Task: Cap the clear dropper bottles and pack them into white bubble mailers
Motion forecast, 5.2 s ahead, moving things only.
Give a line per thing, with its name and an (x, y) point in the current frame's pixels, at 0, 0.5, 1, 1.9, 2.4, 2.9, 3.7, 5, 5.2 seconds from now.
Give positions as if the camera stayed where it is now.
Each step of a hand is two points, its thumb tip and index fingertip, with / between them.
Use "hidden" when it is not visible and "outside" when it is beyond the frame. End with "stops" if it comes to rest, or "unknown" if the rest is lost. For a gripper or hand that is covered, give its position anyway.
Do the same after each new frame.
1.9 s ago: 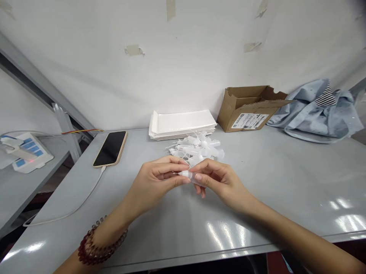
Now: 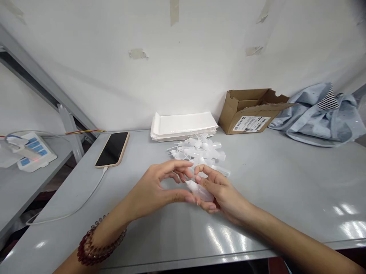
clear dropper bottle: (200, 191) (201, 191) (201, 194) (206, 197) (215, 147) hidden hidden hidden hidden
clear dropper bottle: hidden hidden hidden hidden hidden hidden (220, 156) (207, 174) (207, 175)
left hand: (195, 194)/(196, 177) (196, 190)/(196, 195) (198, 197)/(196, 202) (200, 201)/(203, 201) (184, 171)/(187, 170) (177, 161)/(180, 161) (198, 165)/(199, 152) (193, 167)/(196, 165) (193, 169)/(196, 167)
right hand: (194, 174)/(197, 177) (196, 171)/(197, 176) (194, 173)/(195, 176) (192, 178)/(195, 185) (217, 144)/(217, 145) (201, 148)/(200, 146) (223, 157)/(212, 147) (214, 186)/(199, 171) (214, 186)/(198, 170)

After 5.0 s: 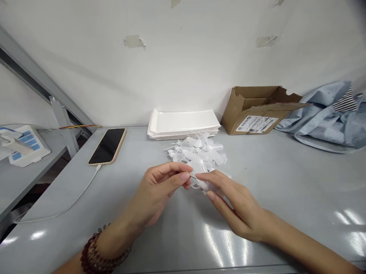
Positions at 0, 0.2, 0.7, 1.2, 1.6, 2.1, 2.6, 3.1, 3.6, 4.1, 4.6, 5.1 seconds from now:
clear dropper bottle: (204, 185) (204, 185) (204, 186) (203, 184) (201, 190) (172, 179) (157, 164) (154, 164) (149, 164) stops
clear dropper bottle: hidden hidden hidden hidden hidden hidden hidden (190, 176) (191, 180) (200, 182) (202, 185) (200, 185)
left hand: (189, 173)/(192, 170) (189, 175)/(193, 173) (189, 174)/(192, 172) (189, 178)/(195, 177) (191, 180)/(199, 181) (164, 163)/(157, 175) (154, 151)/(153, 154) (170, 162)/(169, 172) (181, 174)/(181, 179) (188, 179)/(184, 183) (186, 177)/(188, 182) (186, 178)/(188, 182)
right hand: (212, 195)/(195, 178) (212, 195)/(195, 177) (213, 197)/(196, 179) (212, 197)/(194, 179) (209, 199)/(193, 181) (203, 202)/(193, 184) (191, 192)/(184, 182) (194, 183)/(186, 180) (199, 185)/(195, 175) (206, 186)/(197, 176) (210, 189)/(200, 177) (210, 191)/(199, 178)

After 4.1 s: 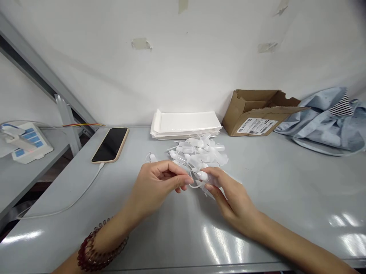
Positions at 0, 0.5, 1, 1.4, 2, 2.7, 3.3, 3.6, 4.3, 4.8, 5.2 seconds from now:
clear dropper bottle: (205, 178) (208, 181) (207, 180) (209, 181) (204, 187) (148, 171) hidden hidden (148, 172) stops
clear dropper bottle: hidden hidden hidden hidden hidden (178, 179) (178, 179) (183, 179) (205, 175) (220, 170) (213, 177)
left hand: (192, 177)/(188, 181) (190, 175)/(193, 180) (190, 176)/(192, 180) (190, 177)/(192, 181) (194, 179)/(196, 185) (152, 153)/(145, 161) (176, 171)/(175, 173) (179, 173)/(178, 180) (187, 173)/(190, 175) (191, 177)/(194, 186) (191, 177)/(198, 188)
right hand: (209, 184)/(200, 174) (213, 187)/(203, 175) (213, 189)/(202, 176) (213, 189)/(200, 173) (205, 195)/(194, 177) (205, 182)/(199, 174) (198, 192)/(184, 186) (188, 190)/(177, 180) (201, 179)/(206, 173) (222, 159)/(227, 171) (218, 168)/(226, 178)

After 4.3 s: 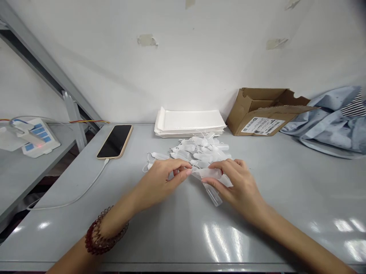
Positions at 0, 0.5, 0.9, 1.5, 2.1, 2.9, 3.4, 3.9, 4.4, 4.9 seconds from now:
clear dropper bottle: (209, 174) (226, 169) (218, 175) (218, 175) (217, 177) (212, 188) (158, 167) hidden hidden hidden
clear dropper bottle: (213, 194) (213, 194) (213, 194) (213, 194) (213, 194) (211, 191) (209, 190) (207, 192) (219, 181) (216, 185)
left hand: (191, 171)/(194, 173) (195, 174)/(198, 184) (195, 175)/(202, 186) (196, 175)/(197, 193) (196, 176)/(196, 194) (194, 177)/(192, 195) (149, 155)/(143, 163) (171, 156)/(169, 163) (192, 168)/(195, 175) (189, 163)/(193, 166)
right hand: (205, 177)/(210, 171) (227, 158)/(231, 170) (223, 167)/(230, 177) (222, 168)/(230, 178) (219, 172)/(230, 181) (211, 175)/(219, 192) (207, 186)/(213, 189) (206, 195)/(208, 196) (217, 176)/(211, 175) (214, 180)/(207, 179)

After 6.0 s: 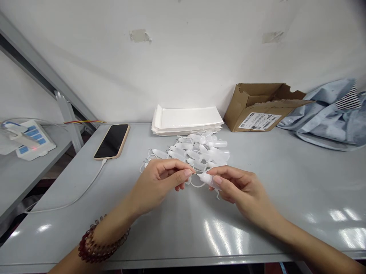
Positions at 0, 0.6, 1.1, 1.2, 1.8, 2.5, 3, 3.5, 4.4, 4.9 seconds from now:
clear dropper bottle: (210, 180) (208, 183) (202, 175) (186, 158) (161, 160) stops
clear dropper bottle: hidden hidden (210, 189) (210, 189) (206, 186) (214, 172) (218, 169) (211, 180) (211, 184) (211, 186)
left hand: (192, 171)/(196, 178) (196, 178)/(198, 187) (184, 165)/(185, 173) (168, 151)/(169, 158) (151, 148)/(151, 152) (204, 193)/(204, 197) (191, 171)/(192, 177) (187, 162)/(185, 174) (191, 166)/(189, 180) (192, 168)/(189, 181)
right hand: (212, 178)/(205, 180) (209, 182)/(203, 182) (213, 179)/(205, 176) (210, 181)/(205, 173) (208, 189)/(209, 188) (210, 176)/(212, 169) (213, 172)/(216, 165) (209, 185)/(210, 177) (208, 190)/(208, 182) (209, 192)/(208, 185)

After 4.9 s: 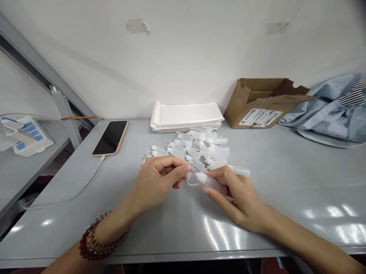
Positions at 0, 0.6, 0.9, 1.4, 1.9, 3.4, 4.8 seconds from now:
clear dropper bottle: (210, 183) (209, 185) (207, 183) (158, 174) (168, 184) stops
clear dropper bottle: (181, 173) (181, 173) (181, 173) (181, 173) (190, 179) (184, 185) (184, 185)
clear dropper bottle: hidden hidden hidden hidden hidden (209, 164) (201, 180)
left hand: (191, 165)/(188, 178) (194, 172)/(191, 183) (192, 168)/(189, 179) (159, 152)/(145, 164) (165, 153)/(157, 163) (182, 158)/(179, 170) (184, 163)/(181, 176)
right hand: (208, 188)/(207, 181) (205, 190)/(206, 185) (201, 189)/(202, 180) (185, 202)/(177, 183) (194, 187)/(191, 188) (213, 166)/(218, 166) (206, 179)/(210, 179)

